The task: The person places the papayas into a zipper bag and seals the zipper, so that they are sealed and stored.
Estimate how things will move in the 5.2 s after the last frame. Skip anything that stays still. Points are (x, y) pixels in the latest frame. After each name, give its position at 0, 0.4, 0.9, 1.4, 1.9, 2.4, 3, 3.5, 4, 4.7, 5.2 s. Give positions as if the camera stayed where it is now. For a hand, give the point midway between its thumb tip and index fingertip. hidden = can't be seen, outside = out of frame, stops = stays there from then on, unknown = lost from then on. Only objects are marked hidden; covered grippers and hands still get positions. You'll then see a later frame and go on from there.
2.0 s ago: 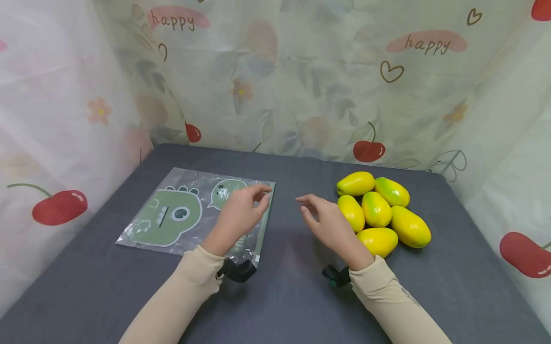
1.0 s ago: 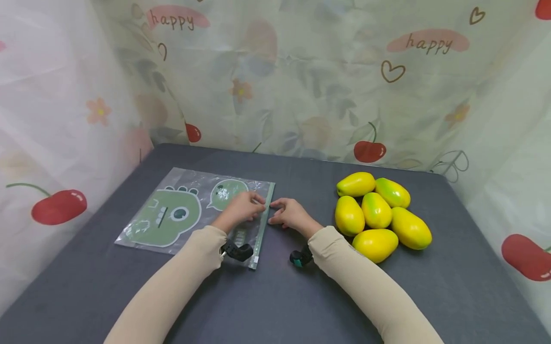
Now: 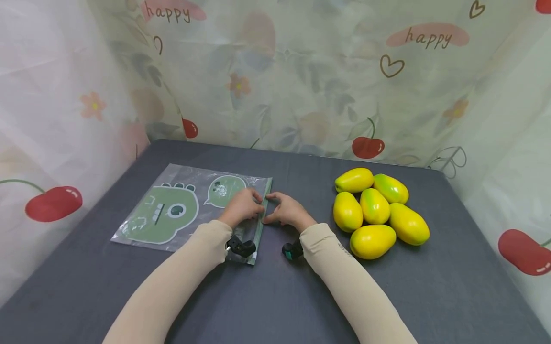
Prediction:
left hand: (263, 205) (259, 200) (253, 184) (245, 169) (244, 164) (256, 185) stops
right hand: (265, 207) (264, 204) (263, 205) (263, 205) (263, 205) (264, 205) (264, 204) (264, 205) (265, 200) (324, 177) (376, 192)

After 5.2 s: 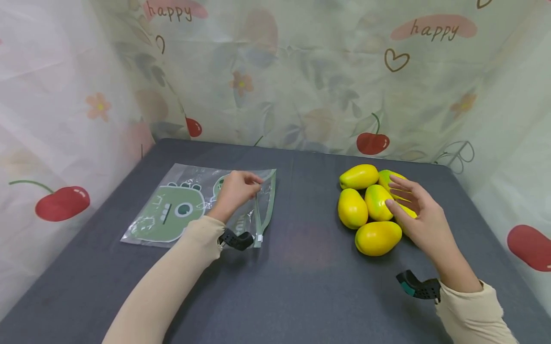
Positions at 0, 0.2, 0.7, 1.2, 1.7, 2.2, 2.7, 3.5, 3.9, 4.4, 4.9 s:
yellow papaya: (378, 238) (378, 238) (378, 238) (378, 239) (370, 244) (362, 245) (359, 246) (350, 240) (336, 229) (319, 217) (301, 209)
right hand: (382, 189) (381, 203) (376, 221) (377, 229) (371, 239) (359, 241) (355, 242) (348, 237) (336, 227) (317, 215) (300, 207)

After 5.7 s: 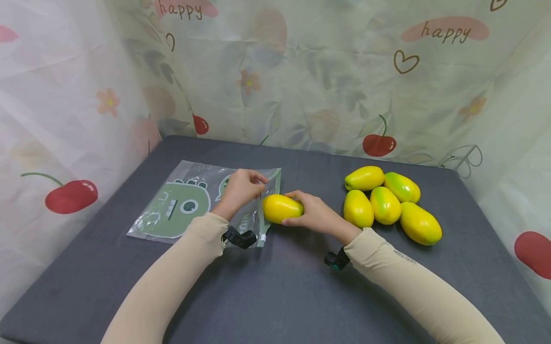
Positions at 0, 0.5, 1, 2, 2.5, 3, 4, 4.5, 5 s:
yellow papaya: (283, 209) (277, 208) (273, 209) (263, 209) (256, 210) (250, 211) (244, 214) stops
right hand: (283, 206) (278, 205) (278, 205) (278, 202) (274, 204) (270, 206) (267, 214) (275, 205) (307, 187)

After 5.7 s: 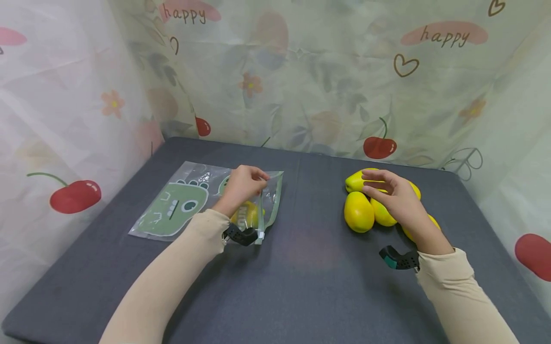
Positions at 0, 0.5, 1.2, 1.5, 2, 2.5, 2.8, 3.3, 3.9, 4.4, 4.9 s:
yellow papaya: (359, 212) (359, 212) (355, 212) (350, 212) (345, 211) (341, 210) (340, 202) (331, 198) (308, 206) (290, 212) (281, 213)
right hand: (359, 180) (365, 193) (354, 203) (350, 204) (341, 207) (339, 204) (339, 197) (331, 194) (308, 202) (290, 209) (283, 210)

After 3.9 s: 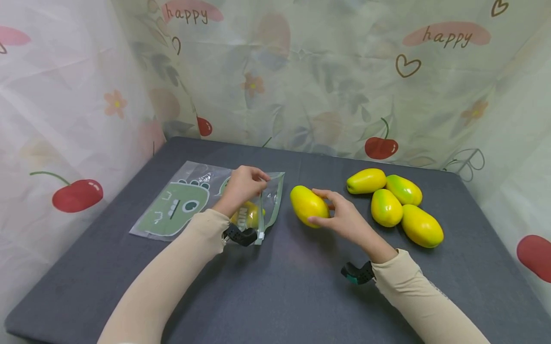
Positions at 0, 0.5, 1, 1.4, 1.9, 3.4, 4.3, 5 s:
yellow papaya: (309, 206) (292, 213) (282, 213) (278, 213) (270, 211) (257, 211) stops
right hand: (309, 203) (291, 209) (284, 210) (281, 207) (276, 207) (268, 216) (284, 202) (350, 174)

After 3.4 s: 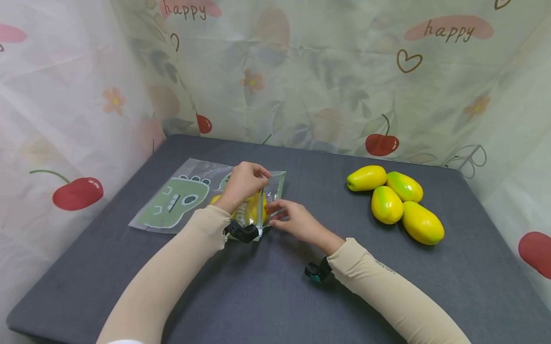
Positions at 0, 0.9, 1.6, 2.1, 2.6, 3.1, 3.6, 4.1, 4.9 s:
right hand: (267, 213) (283, 200) (350, 172) (387, 167) (386, 180) (382, 184) (379, 189) (378, 192) (372, 196)

